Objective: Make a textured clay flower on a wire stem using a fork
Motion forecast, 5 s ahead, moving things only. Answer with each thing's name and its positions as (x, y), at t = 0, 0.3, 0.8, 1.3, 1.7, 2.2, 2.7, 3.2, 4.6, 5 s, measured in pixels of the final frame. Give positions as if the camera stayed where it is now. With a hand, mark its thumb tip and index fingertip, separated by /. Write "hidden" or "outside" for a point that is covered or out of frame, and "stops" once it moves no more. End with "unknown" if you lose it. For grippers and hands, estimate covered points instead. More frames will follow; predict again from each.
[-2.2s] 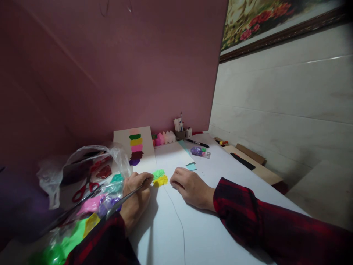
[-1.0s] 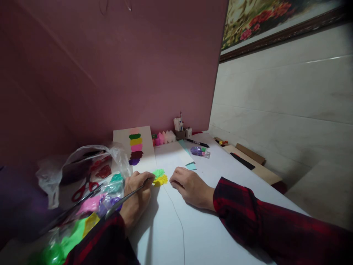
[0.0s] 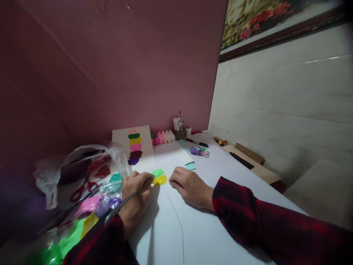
metal fork: (129, 198) (129, 198) (131, 195) (132, 199) (131, 199) (131, 200) (130, 202) (131, 201) (124, 208) (133, 221)
left hand: (147, 180)/(154, 182) (148, 180)/(155, 181) (148, 180)/(155, 182) (146, 181)/(153, 184) (147, 181)/(155, 181) (146, 181)/(152, 184) (148, 182)/(154, 185) (150, 181)/(155, 184) (147, 178)/(152, 182) (156, 183)/(162, 182)
right hand: (172, 182)/(171, 186) (172, 182)/(171, 187) (172, 182)/(171, 186) (172, 182)/(171, 187) (172, 182)/(171, 187) (172, 182)/(171, 186) (172, 182)/(171, 187) (172, 183)/(172, 187) (172, 183)/(171, 187) (181, 167)/(177, 168)

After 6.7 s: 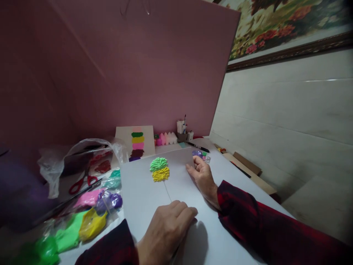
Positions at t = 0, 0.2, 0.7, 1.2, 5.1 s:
metal fork: (178, 250) (179, 250) (181, 247) (179, 243) (163, 202)
white paper sheet with clay flower: (168, 199) (168, 199) (168, 198) (166, 198) (164, 220)
left hand: (192, 216)/(197, 216) (191, 216)/(194, 220) (193, 216)/(191, 225) (188, 213)/(189, 223) unknown
right hand: (184, 164)/(186, 162) (185, 164)/(186, 162) (185, 163)/(187, 162) (181, 166)/(181, 162) (173, 216)/(172, 218)

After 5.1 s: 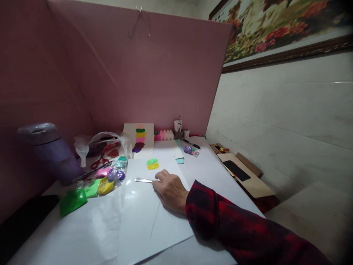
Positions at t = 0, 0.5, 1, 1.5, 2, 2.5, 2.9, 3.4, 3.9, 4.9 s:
white tissue: hidden hidden (132, 204) (146, 192) (144, 193) (139, 191) (142, 190) (142, 190) (139, 191) (146, 191)
right hand: (157, 187)/(157, 189) (157, 187)/(156, 189) (138, 209)/(132, 195) (146, 195)/(153, 190) (142, 205)/(143, 184) (146, 193)/(149, 190) (145, 193)/(151, 178) (157, 181)/(158, 183) (152, 181)/(155, 180) (155, 177)/(153, 174)

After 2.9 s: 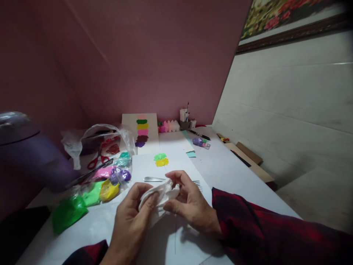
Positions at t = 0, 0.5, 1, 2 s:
left hand: (158, 191)/(153, 194) (148, 196)/(142, 172) (147, 187)/(143, 180) (155, 196)/(154, 186)
right hand: (163, 202)/(167, 180) (176, 184)/(176, 187) (171, 186)/(171, 183) (175, 181)/(170, 176)

